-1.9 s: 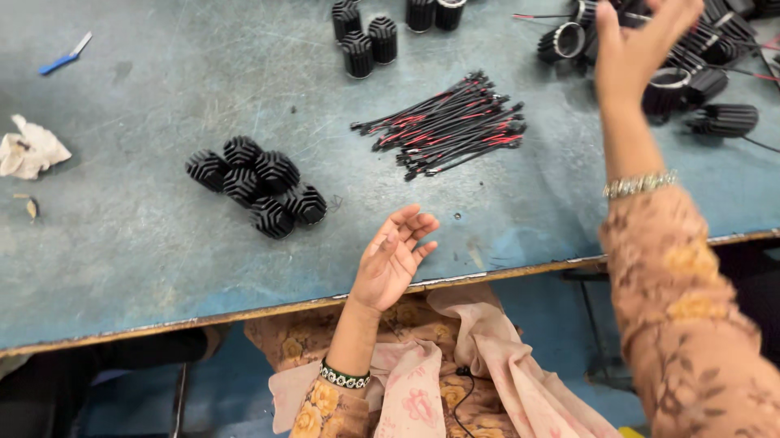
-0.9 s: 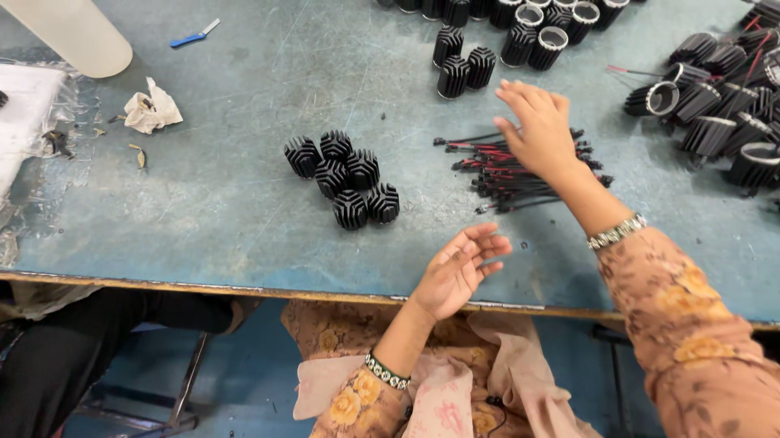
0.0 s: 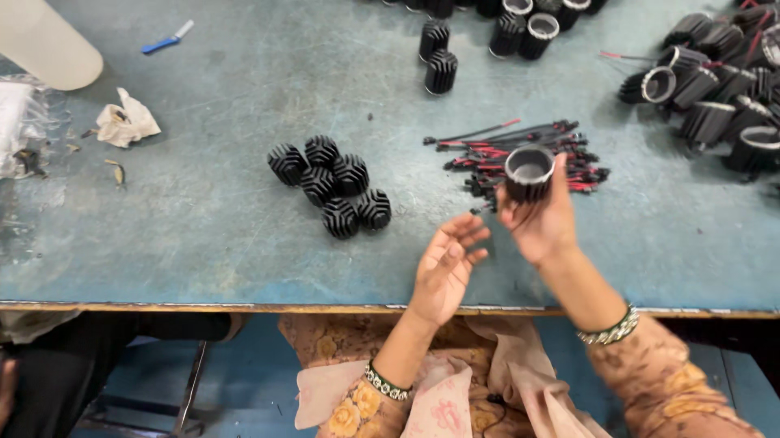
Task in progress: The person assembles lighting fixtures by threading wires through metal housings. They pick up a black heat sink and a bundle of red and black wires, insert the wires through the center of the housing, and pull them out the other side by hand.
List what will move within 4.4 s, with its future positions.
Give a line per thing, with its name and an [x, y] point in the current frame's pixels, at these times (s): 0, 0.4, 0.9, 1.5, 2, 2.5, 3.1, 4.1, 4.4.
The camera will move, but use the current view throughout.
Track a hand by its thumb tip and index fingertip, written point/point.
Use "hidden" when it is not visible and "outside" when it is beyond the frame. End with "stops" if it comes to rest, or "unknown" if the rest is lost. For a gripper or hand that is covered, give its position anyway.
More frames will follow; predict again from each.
black finned heat sink: [529, 174] [489, 241] [456, 240] [435, 219] [430, 216] [434, 224] [448, 232] [454, 238] [455, 238]
black and red connector wire: hidden hidden hidden hidden [541, 189] [602, 179] [548, 267] [538, 290] [544, 287]
left hand: [459, 249]/[470, 218] [515, 279]/[473, 222] [464, 258]/[456, 212] [410, 225]/[441, 205] [406, 222]/[443, 205] [412, 231]/[443, 208] [432, 243]/[454, 217] [442, 250]/[460, 219] [443, 250]/[461, 219]
right hand: [564, 155]/[515, 168] [524, 215]/[482, 206] [495, 231]/[473, 213] [544, 193]/[543, 182] [534, 193]/[535, 186] [585, 179]/[597, 174] [571, 274]/[589, 267] [555, 294]/[569, 295] [557, 291]/[569, 290]

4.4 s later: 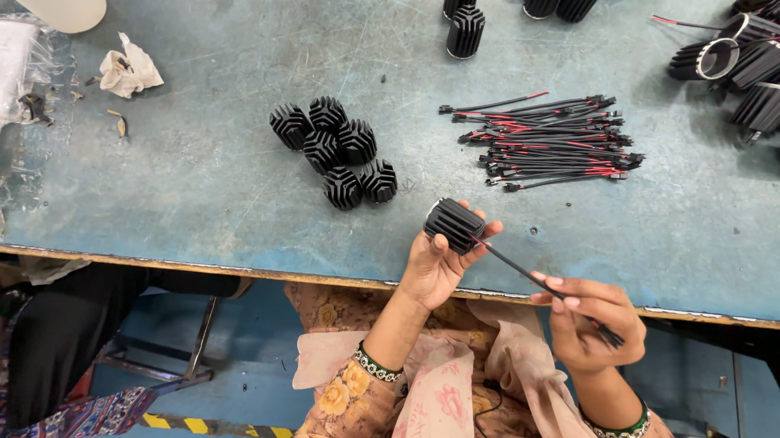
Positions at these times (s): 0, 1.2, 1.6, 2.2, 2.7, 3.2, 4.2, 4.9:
black finned heat sink: [455, 225] [465, 232] [468, 234] [471, 234] [487, 242] [706, 100] [713, 97] [713, 97]
black and red connector wire: [545, 286] [506, 262] [497, 254] [473, 236] [499, 224] [744, 80] hidden hidden
black and red connector wire: [492, 105] [492, 105] [492, 105] [492, 105] [492, 105] [492, 105] [504, 99] [465, 200]
left hand: [440, 237]/[464, 205] [460, 250]/[472, 211] [463, 253]/[473, 212] [470, 254]/[475, 211] [501, 272]/[484, 205] [502, 266]/[499, 216] [497, 267]/[505, 242] [448, 215]/[454, 196]
right hand: [559, 292]/[571, 292] [523, 276]/[535, 277] [511, 265]/[523, 263] [502, 283]/[528, 231] [501, 214]/[507, 213] outside/[763, 55] [529, 91]/[528, 88] [496, 177]/[495, 161]

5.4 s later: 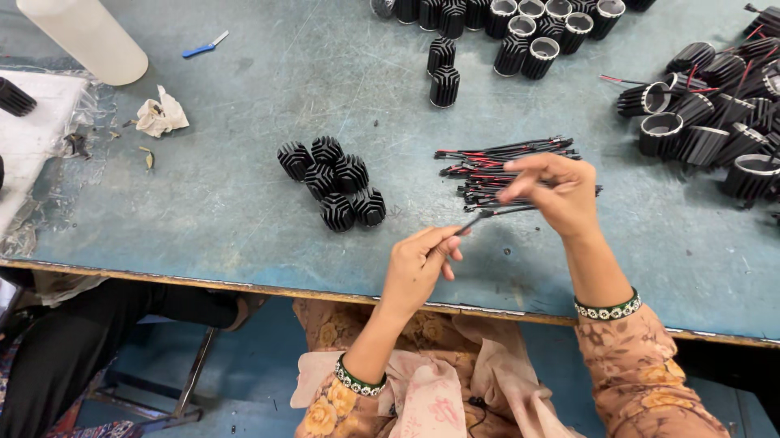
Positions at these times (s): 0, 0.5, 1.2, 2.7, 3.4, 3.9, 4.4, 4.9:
black and red connector wire: [463, 229] [461, 231] [460, 233] [463, 259] [442, 252] [448, 265] [449, 268] [439, 269]
left hand: [454, 240]/[464, 229] [450, 248]/[463, 241] [446, 250]/[461, 244] [465, 260]/[463, 231] [459, 252]/[460, 249] [469, 269]/[470, 261] [469, 273]/[469, 266] [456, 267]/[456, 266]
right hand: [519, 174]/[514, 160] [503, 192]/[500, 190] [523, 196]/[515, 189] [504, 225]/[500, 219] [485, 256]/[483, 253] [487, 270]/[493, 256] [488, 275]/[496, 267] [486, 260]/[486, 247]

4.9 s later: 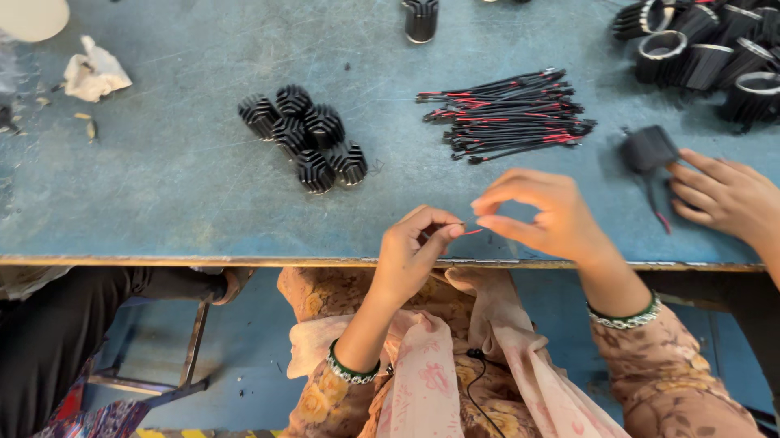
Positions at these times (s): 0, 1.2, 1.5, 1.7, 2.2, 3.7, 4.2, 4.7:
black and red connector wire: [439, 234] [440, 245] [409, 226] [427, 185] [415, 168] [416, 172] stops
black finned heat sink: [648, 148] [648, 148] [648, 148] [578, 149] [509, 125] [457, 146] stops
black and red connector wire: [652, 195] [652, 195] [652, 195] [567, 194] [540, 76] [450, 127] [459, 147] [447, 123]
left hand: [455, 228]/[456, 227] [458, 237]/[458, 239] [431, 208]/[438, 196] [447, 175]/[452, 155] [449, 165]/[445, 143] [440, 171]/[431, 142] stops
right hand: [489, 218]/[488, 204] [519, 199]/[523, 200] [617, 127]/[610, 113] [594, 152]/[550, 138] [493, 158]/[499, 119] [457, 183]/[460, 135] [460, 175]/[454, 131] [459, 184]/[462, 139]

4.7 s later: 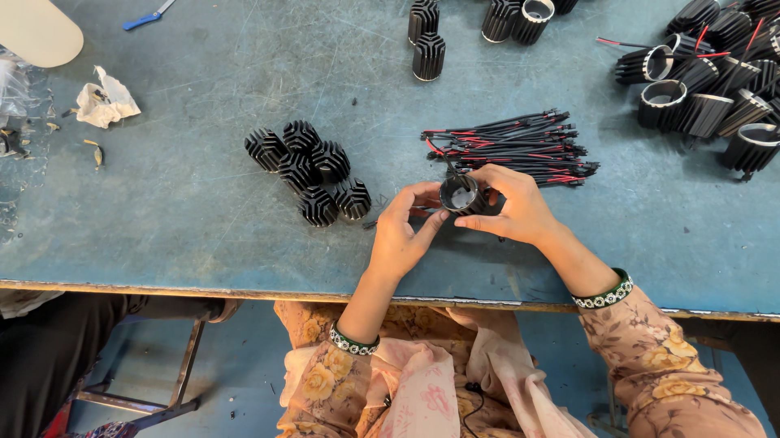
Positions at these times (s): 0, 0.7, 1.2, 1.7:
black finned heat sink: [461, 195] [434, 202] [200, 118] [351, 4]
black and red connector wire: [451, 170] [436, 192] [425, 204] [416, 201]
left hand: [445, 213]/[436, 185] [446, 223]/[420, 189] [194, 128]/[214, 97] [359, 5]/outside
right hand: [460, 225]/[465, 180] [460, 227]/[456, 202] [462, 216]/[456, 206] [457, 216]/[454, 212]

